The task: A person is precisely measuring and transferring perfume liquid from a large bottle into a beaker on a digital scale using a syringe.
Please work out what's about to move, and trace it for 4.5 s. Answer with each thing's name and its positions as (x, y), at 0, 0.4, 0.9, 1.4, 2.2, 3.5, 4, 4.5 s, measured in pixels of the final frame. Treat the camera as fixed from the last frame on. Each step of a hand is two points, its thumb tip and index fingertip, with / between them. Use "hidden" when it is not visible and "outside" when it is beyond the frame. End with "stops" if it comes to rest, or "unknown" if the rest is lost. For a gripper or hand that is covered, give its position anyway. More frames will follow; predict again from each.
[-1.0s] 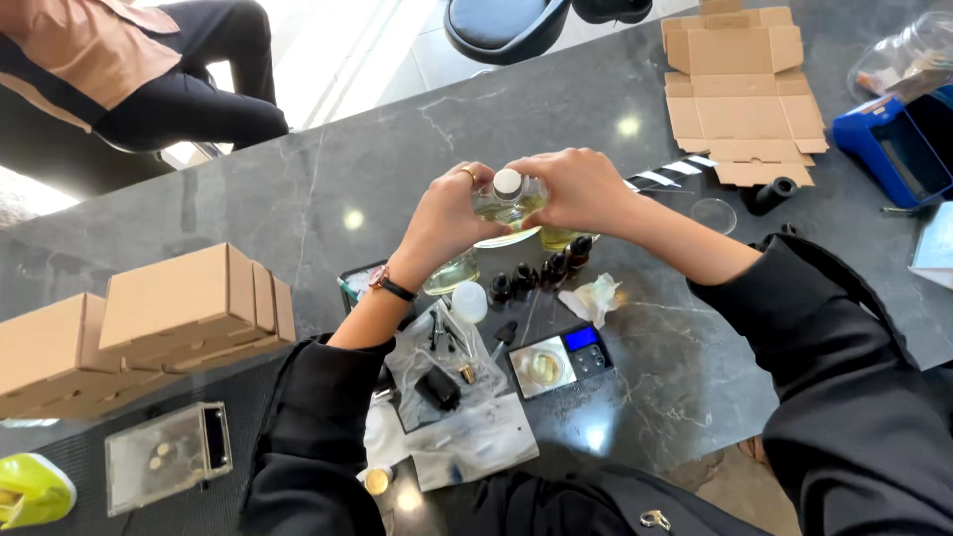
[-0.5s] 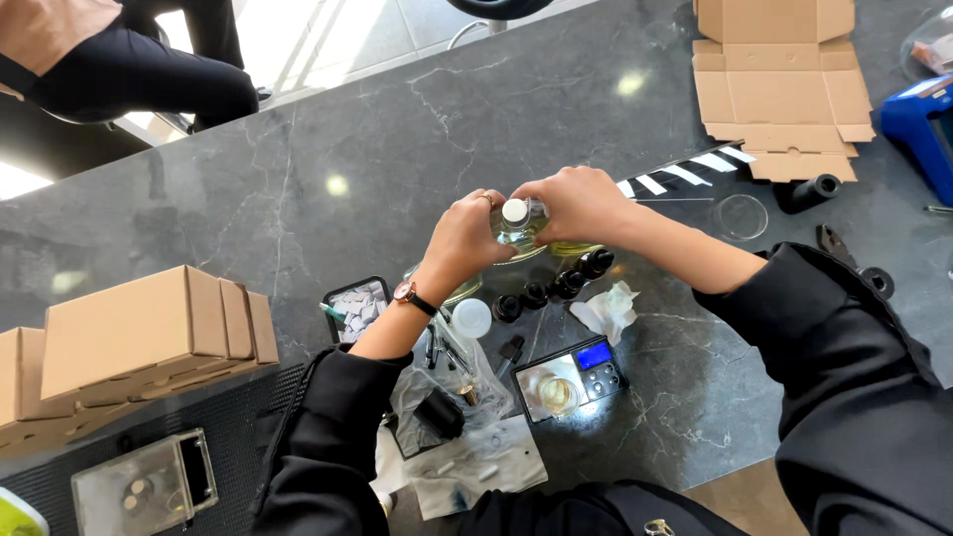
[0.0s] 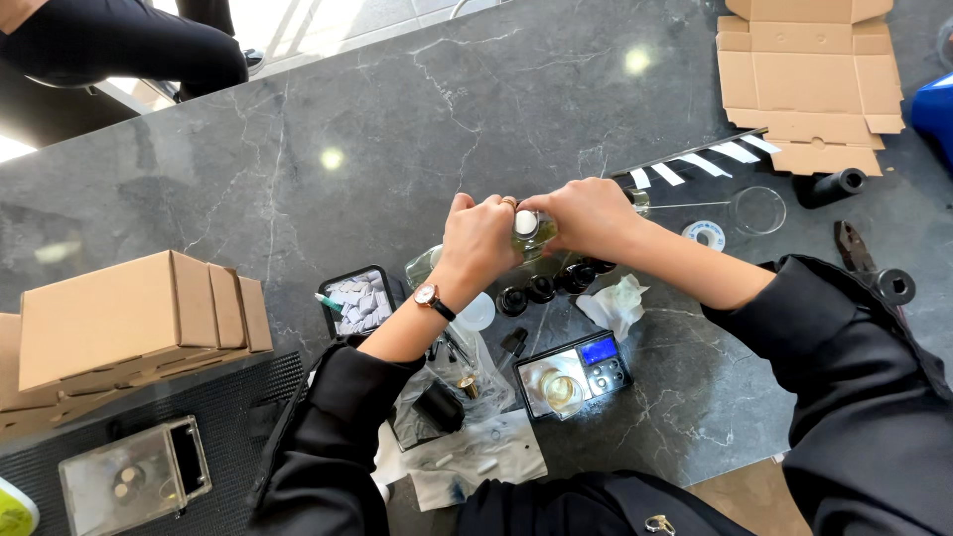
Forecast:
large glass perfume bottle with black cap: (593, 243) (593, 243) (593, 243) (593, 243) (597, 232) (655, 534) outside (545, 533)
black bottle cap: hidden hidden (619, 207) (619, 207) (616, 209) (693, 511) outside outside
left hand: (519, 259)/(511, 213) (514, 280)/(506, 215) (430, 302)/(419, 226) (445, 293)/(427, 242) (437, 309)/(417, 212) (632, 532)/(617, 416) outside/(558, 522) (556, 531)/(541, 472)
right hand: (551, 255)/(535, 213) (551, 263)/(530, 215) (594, 286)/(582, 234) (684, 396)/(676, 364) (607, 243)/(598, 190) (646, 481)/(625, 426) outside (566, 532)/(543, 494)

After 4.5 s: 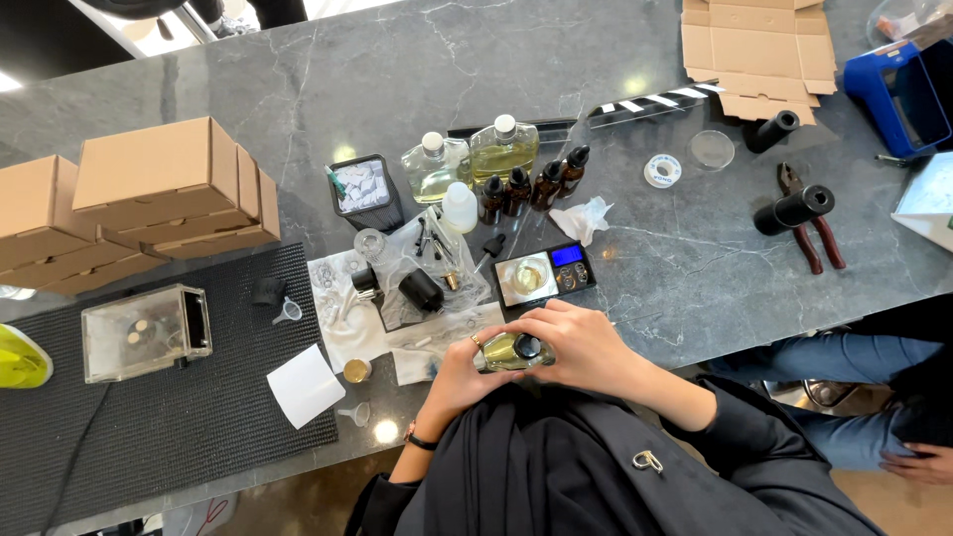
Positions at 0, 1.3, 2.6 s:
large glass perfume bottle with black cap: (511, 353) (515, 345) (510, 328)
black bottle cap: (527, 347) (611, 263) (598, 269)
left hand: (522, 379)/(512, 328) (521, 384)/(508, 314) (519, 351)/(499, 307)
right hand: (531, 372)/(512, 331) (617, 283)/(614, 257) (817, 388)/(803, 397)

